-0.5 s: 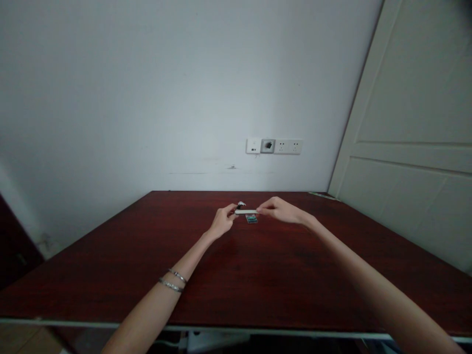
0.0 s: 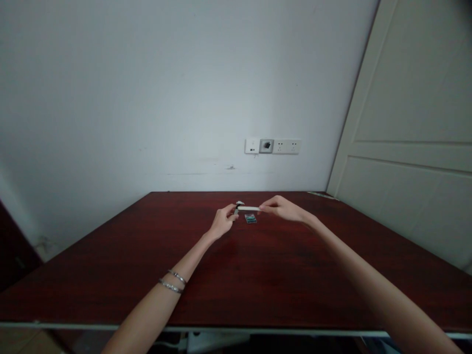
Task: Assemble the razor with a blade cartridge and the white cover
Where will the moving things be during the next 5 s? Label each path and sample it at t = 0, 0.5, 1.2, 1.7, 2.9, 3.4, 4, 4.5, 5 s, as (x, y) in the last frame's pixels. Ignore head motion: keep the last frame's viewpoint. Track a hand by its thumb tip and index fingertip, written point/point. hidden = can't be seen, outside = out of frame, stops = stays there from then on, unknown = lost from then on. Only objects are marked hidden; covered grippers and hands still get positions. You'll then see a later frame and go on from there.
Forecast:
white toothbrush: (259, 208) (259, 207) (253, 218) (254, 213) (245, 218) (251, 207) (251, 207) (252, 208) (247, 215)
right hand: (260, 205)/(260, 214) (261, 206)/(260, 214) (251, 213)/(250, 221) (250, 214)/(249, 222) (243, 216)/(243, 224) (250, 206)/(246, 212) (248, 209)/(243, 216) (252, 208)/(248, 214) (248, 214)/(246, 221)

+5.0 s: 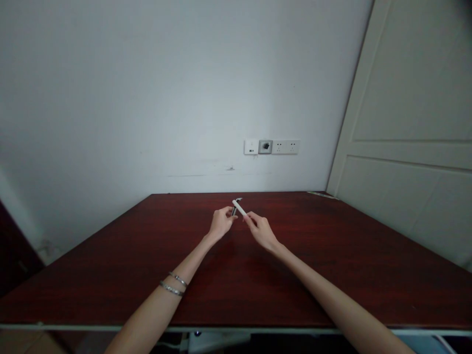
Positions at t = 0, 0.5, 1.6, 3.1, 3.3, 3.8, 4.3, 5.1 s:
white toothbrush: (246, 216) (250, 208) (265, 215) (267, 208) (261, 202) (256, 200) (263, 201) (249, 221)
left hand: (237, 217)/(238, 214) (233, 213)/(236, 208) (229, 210)/(234, 207) (233, 213)/(239, 209) (238, 215)/(239, 212) (243, 218)/(242, 219) stops
right hand: (247, 215)/(245, 222) (251, 210)/(249, 218) (263, 217)/(264, 221) (268, 210)/(267, 215) (261, 204)/(260, 209) (254, 201)/(255, 206) (261, 202)/(262, 207) (246, 213)/(245, 222)

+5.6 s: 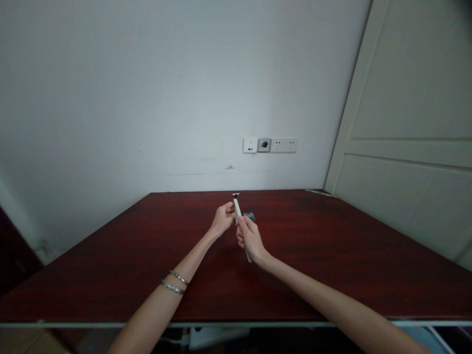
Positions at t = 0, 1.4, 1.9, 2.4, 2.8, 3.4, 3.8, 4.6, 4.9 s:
razor handle: (235, 201) (230, 206) (232, 207) (235, 213) (236, 212) (235, 211) stops
white toothbrush: (241, 224) (256, 230) stops
right hand: (240, 213)/(239, 223) (255, 230)/(249, 230) (254, 232)/(247, 232) (255, 211)/(252, 212) (250, 215)/(248, 217) (250, 216)/(248, 215) (251, 216)/(249, 217) (250, 209)/(248, 211) (245, 214)/(243, 216)

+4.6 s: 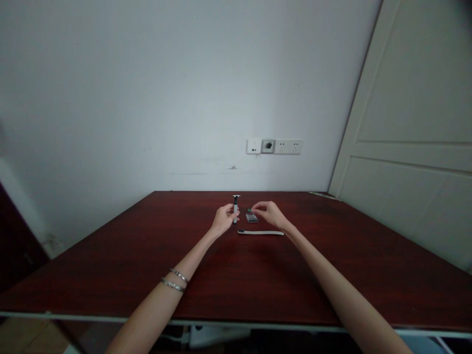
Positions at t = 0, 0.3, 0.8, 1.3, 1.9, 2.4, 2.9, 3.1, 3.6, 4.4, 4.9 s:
razor blade cartridge: (250, 209) (245, 215) (243, 213) (241, 210) (246, 199) (242, 197) (241, 196) stops
left hand: (239, 214)/(239, 211) (242, 214)/(241, 211) (241, 212)/(239, 209) (239, 208)/(237, 206) (239, 213)/(236, 210) (243, 218)/(239, 214) (244, 218)/(239, 215) (244, 218)/(239, 215) (244, 217)/(240, 217) (245, 216)/(238, 221) (246, 216)/(239, 222)
right hand: (253, 210)/(251, 212) (248, 215)/(246, 216) (249, 213)/(245, 209) (249, 215)/(242, 211) (251, 198)/(249, 199) (246, 195)/(243, 197) (244, 195)/(241, 197) (244, 196)/(241, 198) stops

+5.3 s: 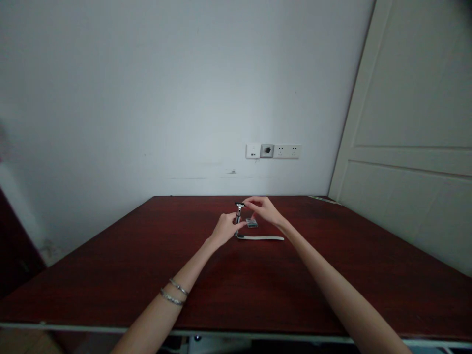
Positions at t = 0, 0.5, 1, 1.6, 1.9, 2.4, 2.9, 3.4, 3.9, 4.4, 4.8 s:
razor handle: (238, 216) (230, 211) (230, 207) (236, 222) (238, 223) (238, 222) (243, 229) stops
razor blade cartridge: (240, 203) (227, 195) (226, 192) (235, 212) (236, 214) stops
razor blade cartridge: hidden (226, 228) (226, 228) (226, 228) (227, 227) (226, 227) (231, 220) (246, 216) (248, 217) (253, 217) (252, 219)
left hand: (247, 223)/(242, 224) (238, 210)/(233, 202) (233, 205)/(232, 200) (226, 226)/(222, 224) (225, 230)/(223, 229) (223, 228)/(224, 229) (229, 223)/(229, 223) (242, 219)/(243, 218) (243, 220)/(244, 219) (249, 227)/(250, 215) (251, 227)/(252, 215)
right hand: (246, 204)/(242, 205) (246, 211)/(246, 217) (229, 219)/(233, 224) (237, 230)/(242, 231) (237, 230)/(241, 230) (236, 229)/(242, 233) (245, 213)/(244, 215) (250, 216)/(247, 217) (249, 219)/(248, 219) (256, 218)/(254, 218) (256, 221)/(254, 219)

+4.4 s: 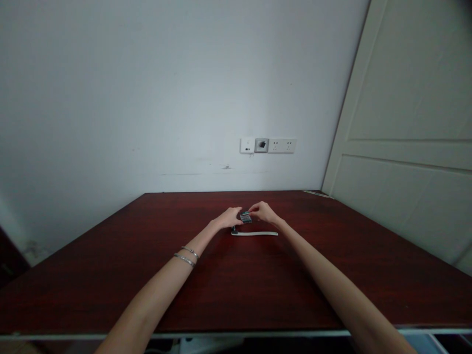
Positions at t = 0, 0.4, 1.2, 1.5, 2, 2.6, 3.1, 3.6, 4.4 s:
razor handle: (234, 228) (234, 228) (234, 228) (234, 228) (234, 228) (230, 215) (293, 203) (304, 211) hidden
blade cartridge case: (246, 219) (246, 219) (246, 219) (246, 219) hidden hidden (247, 218) (247, 216) (271, 216)
razor blade cartridge: (227, 211) (227, 211) (227, 211) (227, 211) (227, 211) (227, 208) (287, 196) (296, 206) hidden
left hand: (242, 223)/(244, 211) (245, 223)/(246, 211) (245, 223)/(247, 212) (245, 223)/(247, 209) (223, 193)/(224, 194) (217, 198)/(219, 199) (244, 223)/(245, 210) (245, 221)/(247, 210) (268, 223)/(268, 209)
right hand: (250, 214)/(248, 214) (250, 216)/(248, 215) (251, 216)/(246, 215) (252, 215)/(245, 216) (235, 219)/(236, 218) (231, 219)/(232, 214) (292, 207)/(294, 208) (305, 218)/(305, 219) (281, 227)/(273, 210)

